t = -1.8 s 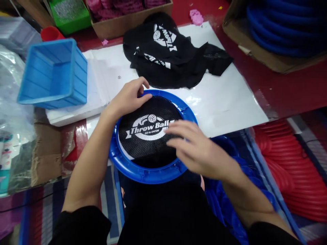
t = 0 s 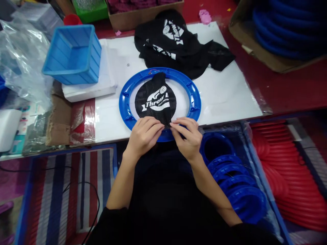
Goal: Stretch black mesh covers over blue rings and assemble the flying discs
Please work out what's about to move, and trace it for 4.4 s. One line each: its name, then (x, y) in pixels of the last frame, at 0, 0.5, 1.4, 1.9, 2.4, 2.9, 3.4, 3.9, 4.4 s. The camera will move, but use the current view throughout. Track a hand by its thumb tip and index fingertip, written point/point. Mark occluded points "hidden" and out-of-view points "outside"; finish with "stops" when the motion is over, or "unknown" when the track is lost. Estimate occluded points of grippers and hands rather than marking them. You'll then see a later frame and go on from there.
blue plastic ring: (160, 104) (159, 102) (160, 101) (160, 101) (160, 102) (153, 103) (152, 110) (170, 132) (167, 128)
black Throw Ball mesh cover: (156, 102) (157, 101) (157, 101) (157, 101) (157, 101) (157, 101) (156, 109) (170, 118) (169, 116)
left hand: (161, 128)/(164, 128) (159, 130)/(164, 131) (157, 130)/(163, 131) (158, 130)/(163, 131) (155, 121)/(156, 118) (138, 100)/(139, 93) (175, 90)/(178, 90) (162, 96)/(158, 95) (168, 93)/(167, 96)
right hand: (173, 127)/(167, 126) (172, 128)/(166, 129) (176, 129)/(167, 130) (177, 129)/(168, 131) (184, 111)/(178, 108) (180, 97)/(179, 99) (184, 98)/(185, 95) (174, 94)/(173, 94) (175, 89)/(175, 87)

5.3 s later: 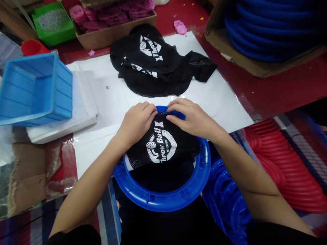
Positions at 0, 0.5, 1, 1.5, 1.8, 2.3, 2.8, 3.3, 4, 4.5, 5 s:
blue plastic ring: (161, 158) (162, 158) (163, 159) (162, 158) (162, 158) (162, 158) (157, 141) (154, 135) (148, 135) stops
black Throw Ball mesh cover: (161, 143) (161, 143) (162, 143) (161, 144) (162, 144) (162, 144) (157, 134) (152, 128) (147, 129) stops
left hand: (155, 112)/(154, 115) (154, 113)/(154, 115) (156, 113)/(153, 116) (154, 114)/(154, 117) (153, 114)/(155, 117) (154, 114)/(158, 118) (143, 104)/(149, 103) (159, 157)/(158, 151) (156, 158)/(160, 156) (151, 165)/(159, 165) (153, 165)/(160, 166)
right hand: (168, 116)/(167, 117) (166, 113)/(168, 117) (166, 114)/(168, 116) (169, 113)/(170, 116) (168, 112)/(169, 116) (167, 111)/(168, 115) (169, 106)/(168, 108) (166, 177)/(165, 166) (164, 154)/(154, 154) (165, 158)/(159, 163) (172, 160)/(168, 164)

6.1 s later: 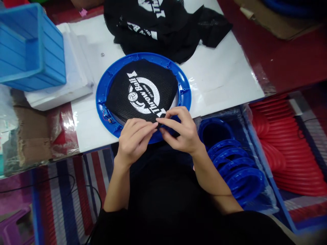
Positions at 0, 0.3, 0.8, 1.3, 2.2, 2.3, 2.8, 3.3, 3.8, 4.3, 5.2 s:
blue plastic ring: (144, 98) (142, 100) (140, 99) (139, 99) (140, 103) (142, 105) (150, 122) (150, 122) (148, 123) (145, 125) (145, 125)
black Throw Ball mesh cover: (143, 95) (141, 97) (139, 99) (139, 98) (139, 100) (140, 102) (149, 118) (149, 117) (146, 118) (144, 119) (145, 120)
left hand: (153, 130)/(159, 126) (147, 137)/(155, 136) (146, 143)/(153, 143) (144, 138)/(148, 138) (137, 128)/(135, 123) (134, 123)/(129, 113) (125, 105)/(123, 101) (118, 93)/(117, 97) (116, 90)/(115, 94) (113, 90)/(116, 88) (114, 89)/(116, 91)
right hand: (162, 126)/(155, 121) (160, 128)/(151, 129) (159, 132)/(150, 139) (156, 130)/(149, 136) (158, 135)/(148, 137) (158, 139)/(148, 140) (151, 103)/(141, 90) (148, 82)/(154, 82) (147, 77)/(153, 79) (147, 77)/(153, 80) (146, 78)/(150, 80)

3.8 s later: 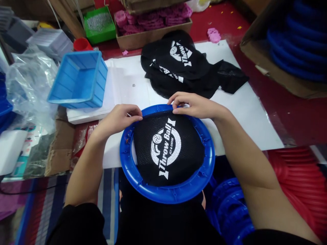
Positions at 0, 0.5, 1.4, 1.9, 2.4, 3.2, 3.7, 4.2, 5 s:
left hand: (143, 118)/(141, 120) (141, 117)/(142, 114) (141, 117)/(141, 116) (140, 117)/(140, 117) (140, 118)/(139, 119) (146, 114)/(147, 116) (145, 112)/(147, 114) (146, 113)/(147, 113) (140, 115)/(147, 117)
right hand: (172, 112)/(177, 113) (172, 111)/(177, 114) (170, 111)/(173, 112) (168, 111)/(172, 112) (168, 111)/(170, 112) (161, 109)/(164, 113) (161, 109)/(164, 112) stops

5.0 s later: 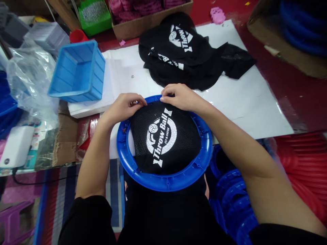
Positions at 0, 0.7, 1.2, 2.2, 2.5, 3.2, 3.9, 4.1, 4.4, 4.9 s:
blue plastic ring: (165, 143) (164, 143) (164, 144) (167, 142) (172, 150) (170, 154) (168, 154) stops
black Throw Ball mesh cover: (163, 137) (163, 137) (163, 138) (167, 137) (172, 143) (170, 148) (168, 148) stops
left hand: (140, 106)/(147, 108) (150, 101)/(150, 105) (149, 101)/(149, 103) (150, 121)/(148, 121) (155, 122)/(153, 122) (148, 118)/(146, 120) (145, 116)/(146, 117) (144, 115)/(147, 114) stops
right hand: (160, 100)/(162, 102) (153, 100)/(154, 104) (156, 103)/(155, 101) (202, 107)/(198, 110) (168, 122)/(161, 116) (176, 113)/(178, 115) (175, 111)/(178, 114) (175, 110)/(178, 113) (175, 110)/(180, 114) (173, 110)/(176, 113)

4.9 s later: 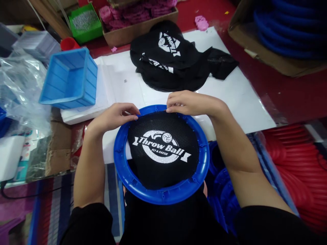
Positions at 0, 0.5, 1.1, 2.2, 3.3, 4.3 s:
left hand: (139, 118)/(140, 117) (140, 118)/(139, 117) (145, 119)/(145, 118) (146, 114)/(147, 117) (144, 114)/(147, 115) (142, 116)/(144, 116)
right hand: (166, 112)/(169, 115) (165, 112)/(168, 114) (167, 111)/(167, 110) (159, 115)/(161, 115) (159, 111)/(160, 113) (151, 114)/(153, 117)

